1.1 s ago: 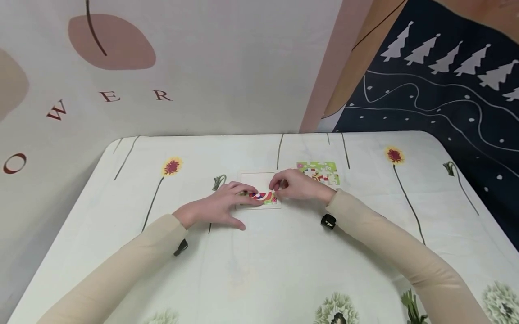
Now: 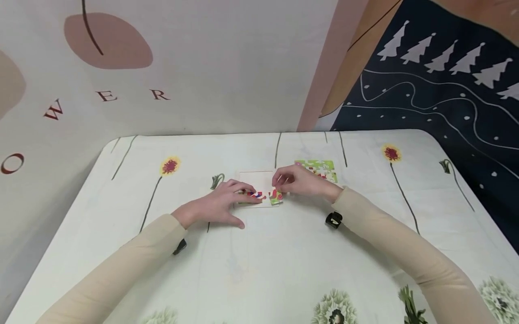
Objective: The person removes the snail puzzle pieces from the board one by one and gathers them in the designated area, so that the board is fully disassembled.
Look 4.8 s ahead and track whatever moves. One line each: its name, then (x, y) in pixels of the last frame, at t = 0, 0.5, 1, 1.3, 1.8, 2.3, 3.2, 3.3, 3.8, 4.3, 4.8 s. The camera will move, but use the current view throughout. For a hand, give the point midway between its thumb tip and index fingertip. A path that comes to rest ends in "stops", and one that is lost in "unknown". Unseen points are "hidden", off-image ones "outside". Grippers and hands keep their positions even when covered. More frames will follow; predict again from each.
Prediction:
green and red corner puzzle piece: (276, 197) (288, 193) (302, 186) (311, 184) (326, 186) (334, 188) stops
right hand: (269, 189) (282, 184) (297, 178) (306, 175) (321, 177) (329, 181) (330, 185) (330, 185) (330, 184) (328, 182) (312, 178)

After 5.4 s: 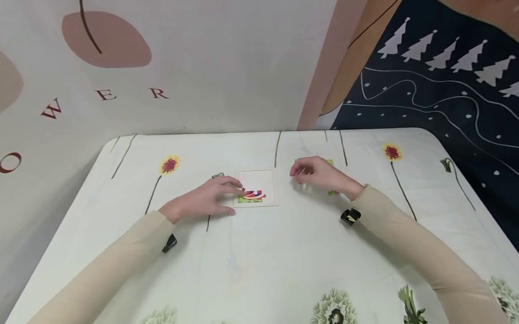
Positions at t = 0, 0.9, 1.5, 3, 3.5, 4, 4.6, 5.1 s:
striped snail shell puzzle piece: (255, 196) (256, 196) (256, 196) (266, 191) (278, 187) (293, 188) (311, 187) (317, 190)
right hand: (287, 178) (257, 191) (256, 193) (266, 187) (278, 182) (293, 182) (311, 182) (316, 185)

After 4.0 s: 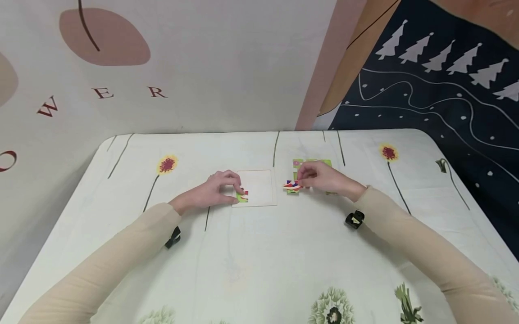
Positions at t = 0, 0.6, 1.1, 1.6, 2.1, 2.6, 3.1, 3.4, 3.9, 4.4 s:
striped snail shell puzzle piece: (292, 187) (310, 187) (316, 189) stops
left hand: (233, 201) (233, 200) (233, 201) (233, 201) (233, 200) (233, 200) (233, 200) (233, 200) (232, 193) (232, 189)
right hand: (292, 182) (309, 182) (314, 185) (314, 186) (313, 191) (312, 192) (312, 190) (298, 190) (267, 192) (246, 193)

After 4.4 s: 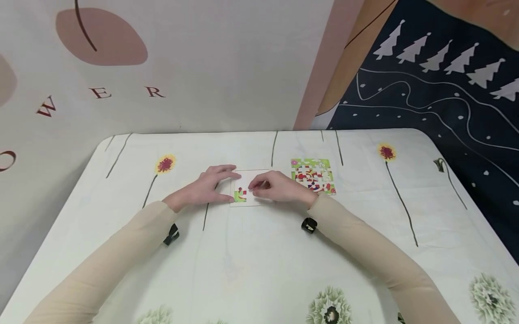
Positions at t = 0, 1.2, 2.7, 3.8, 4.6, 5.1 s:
mostly green corner puzzle piece: (240, 195) (240, 195) (266, 189) (294, 187) stops
right hand: (244, 192) (237, 194) (264, 185) (291, 183) (295, 185) (296, 184)

